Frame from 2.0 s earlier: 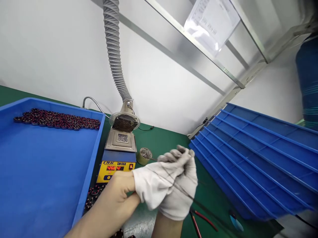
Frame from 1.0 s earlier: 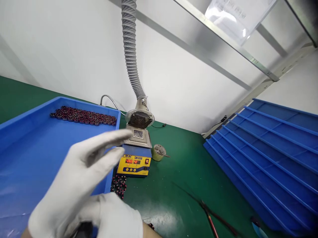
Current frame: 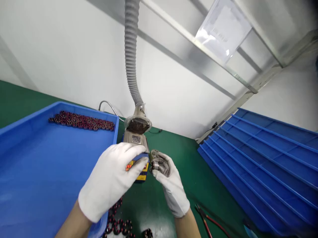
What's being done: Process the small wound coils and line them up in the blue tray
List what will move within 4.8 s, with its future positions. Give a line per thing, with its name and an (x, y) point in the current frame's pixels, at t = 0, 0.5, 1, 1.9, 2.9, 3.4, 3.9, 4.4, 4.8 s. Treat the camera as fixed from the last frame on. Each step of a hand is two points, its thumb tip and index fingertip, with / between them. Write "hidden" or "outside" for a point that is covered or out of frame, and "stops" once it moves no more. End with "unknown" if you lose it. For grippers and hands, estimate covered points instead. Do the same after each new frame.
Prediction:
black ring coil with copper windings: (155, 165) (159, 157) (159, 160) (156, 155) hidden hidden (153, 159) (153, 159) (146, 163)
left hand: (144, 160)/(147, 152) (154, 166)/(159, 153) (153, 166)/(159, 156) (146, 159)/(155, 151) (148, 159)/(152, 151) (146, 154)/(151, 157) (149, 167)/(158, 153) (152, 167)/(155, 154) (143, 151)/(145, 156)
right hand: (152, 171)/(156, 157) (160, 165)/(161, 151) (178, 152)/(177, 155) (158, 157)/(153, 147) (153, 159)/(150, 150) (151, 160)/(150, 149) (160, 155)/(153, 150) (160, 155)/(152, 149) (151, 161)/(146, 154)

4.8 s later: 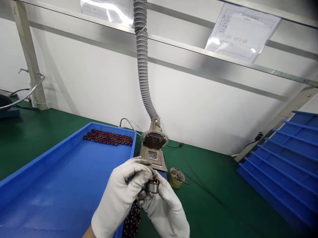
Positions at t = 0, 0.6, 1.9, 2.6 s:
left hand: (150, 171)/(152, 177) (138, 171)/(138, 164) (151, 181)/(158, 181) (139, 163)/(140, 161)
right hand: (158, 184)/(154, 175) (162, 183)/(159, 171) (162, 185)/(161, 172) (152, 186)/(157, 188)

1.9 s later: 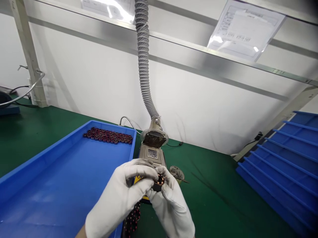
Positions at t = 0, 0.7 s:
left hand: (151, 179)/(158, 179) (139, 160)/(140, 159)
right hand: (162, 182)/(161, 170) (152, 184)/(157, 186)

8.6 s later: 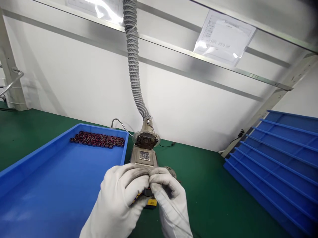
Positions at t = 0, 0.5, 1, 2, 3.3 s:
black ring coil with red windings: (148, 191) (145, 185) (141, 184) (140, 186) (145, 179)
left hand: (144, 188)/(149, 180) (139, 189)/(146, 174) (133, 179)/(136, 170) (139, 191)/(138, 180) (133, 180)/(132, 162)
right hand: (152, 186)/(152, 188) (151, 186)/(145, 173) (145, 186)/(145, 173) (146, 186)/(145, 177) (139, 186)/(151, 196)

